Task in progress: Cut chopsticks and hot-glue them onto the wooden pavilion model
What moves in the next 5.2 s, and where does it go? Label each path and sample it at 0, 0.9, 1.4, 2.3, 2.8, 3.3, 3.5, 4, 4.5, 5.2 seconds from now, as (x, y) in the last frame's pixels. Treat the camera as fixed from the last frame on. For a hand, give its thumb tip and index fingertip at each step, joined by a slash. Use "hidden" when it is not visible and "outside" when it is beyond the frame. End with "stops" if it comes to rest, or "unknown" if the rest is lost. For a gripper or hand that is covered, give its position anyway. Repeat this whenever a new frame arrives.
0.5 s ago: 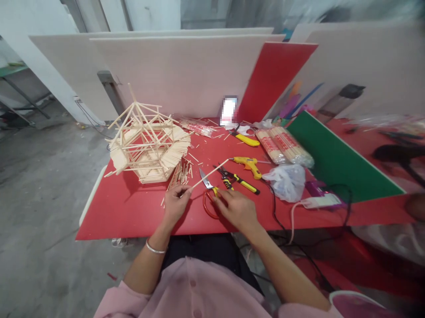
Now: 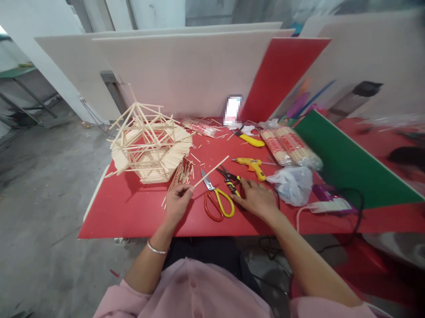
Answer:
black and yellow wire stripper pliers: (232, 181) (228, 208) (221, 210) (220, 215) (221, 219) (221, 221) (215, 222) (210, 221) (207, 222) (206, 223)
wooden chopstick: (210, 172) (224, 168) (233, 175) (231, 177) (220, 178) (214, 182) (209, 183) (207, 183) (206, 184) (214, 187)
left hand: (193, 188)/(193, 189) (208, 186)/(206, 188) (209, 192)/(208, 197) (209, 196)/(204, 208) (202, 196)/(200, 203) (196, 202)/(197, 203) (192, 204)/(193, 204) (193, 201)/(191, 205) (192, 202)/(191, 208) (190, 204)/(191, 211)
right hand: (231, 193)/(241, 180) (230, 238)/(220, 204) (225, 235)/(216, 199) (227, 241)/(216, 203) (224, 244)/(212, 208) (229, 252)/(213, 229) (227, 255)/(208, 227) (217, 249)/(201, 213) (213, 250)/(200, 212) (210, 244)/(203, 207)

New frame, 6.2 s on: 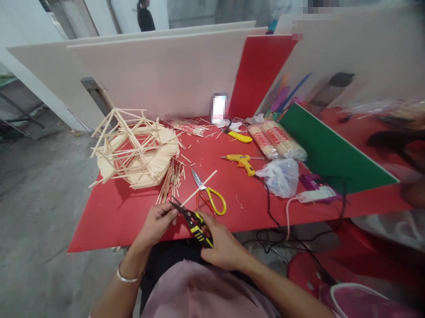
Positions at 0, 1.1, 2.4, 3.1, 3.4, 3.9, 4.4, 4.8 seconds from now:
scissors with red and yellow handles: (205, 191) (205, 191) (204, 190) (209, 215) (207, 218) (209, 222) stops
black and yellow wire stripper pliers: (194, 226) (190, 228) (235, 187) stops
wooden chopstick: (198, 189) (184, 186) (195, 191) (188, 198) (184, 204) (187, 207) (190, 208) (193, 211)
left hand: (180, 209)/(177, 218) (167, 202)/(169, 203) (195, 190)/(195, 195) (187, 199)/(192, 198) (184, 206)/(191, 205) (187, 209)/(192, 211) (191, 210)/(194, 215) (192, 210)/(195, 213)
right hand: (205, 250)/(192, 216) (192, 254)/(181, 228) (208, 207)/(207, 191) (203, 225)/(206, 205) (202, 228)/(204, 207) (201, 233)/(203, 211) (203, 235)/(204, 215) (199, 230)/(200, 217)

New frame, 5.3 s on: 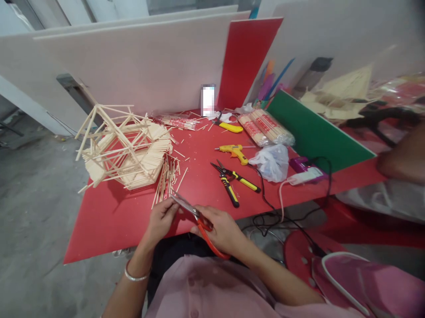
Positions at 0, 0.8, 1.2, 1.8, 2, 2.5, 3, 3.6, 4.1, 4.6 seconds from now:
scissors with red and yellow handles: (197, 216) (190, 197) (188, 196) (188, 196) (188, 196) (188, 196) (188, 196) (188, 196) (188, 196) (189, 199)
wooden chopstick: (176, 201) (175, 202) (174, 202) (159, 203) (156, 203) (142, 187) (142, 178) stops
left hand: (178, 203)/(180, 212) (171, 197)/(170, 200) (173, 199)/(172, 200) (159, 203)/(163, 198) (156, 201)/(162, 199) (141, 183)/(145, 183) (143, 174)/(141, 177) stops
right hand: (192, 228)/(192, 211) (196, 198)/(196, 193) (180, 213)/(174, 203) (166, 206)/(160, 202) (164, 212)/(153, 205) (154, 205)/(139, 198) (162, 194)/(153, 188) (181, 188)/(178, 183) (207, 197)/(207, 191) (207, 213)/(199, 193)

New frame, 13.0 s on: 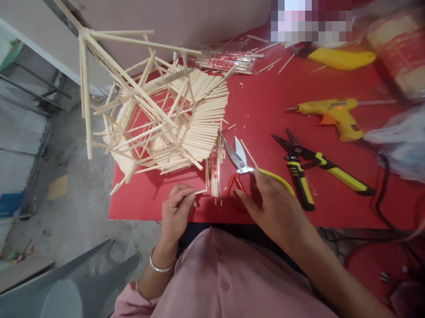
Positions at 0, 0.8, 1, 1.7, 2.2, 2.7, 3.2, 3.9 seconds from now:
wooden chopstick: (199, 192) (192, 187) (183, 182) (170, 169) (169, 168) (188, 195) (190, 194) (192, 194)
left hand: (193, 194)/(199, 192) (191, 186)/(195, 187) (184, 182)/(190, 183) (165, 163)/(176, 172) (170, 171)/(175, 174) (191, 196)/(195, 202) (201, 200)/(202, 202) (192, 195)/(201, 198)
right hand: (239, 188)/(249, 169) (212, 208)/(196, 202) (205, 204)/(187, 197) (189, 199)/(177, 193) (192, 192)/(180, 187) (188, 188)/(186, 196) (195, 189)/(194, 195) (194, 201)/(189, 195)

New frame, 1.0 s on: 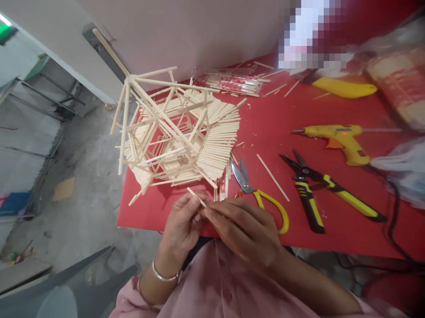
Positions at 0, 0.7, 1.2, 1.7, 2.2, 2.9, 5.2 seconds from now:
wooden chopstick: (197, 197) (184, 183) (184, 182) (199, 209) (201, 208) (203, 208) (182, 198)
yellow hot glue gun: (339, 138) (339, 138) (339, 138) (339, 138) (339, 138) (339, 138) outside
left hand: (198, 197)/(202, 198) (181, 178)/(189, 186) (185, 186)/(188, 188) (202, 211)/(205, 216) (212, 215)/(212, 216) (203, 209)/(211, 213) (184, 205)/(190, 204)
right hand: (218, 220)/(202, 213) (202, 214)/(192, 208) (205, 208)/(195, 203) (201, 202)/(198, 210) (207, 204)/(206, 210) (205, 216)/(200, 208) (286, 222)/(346, 239)

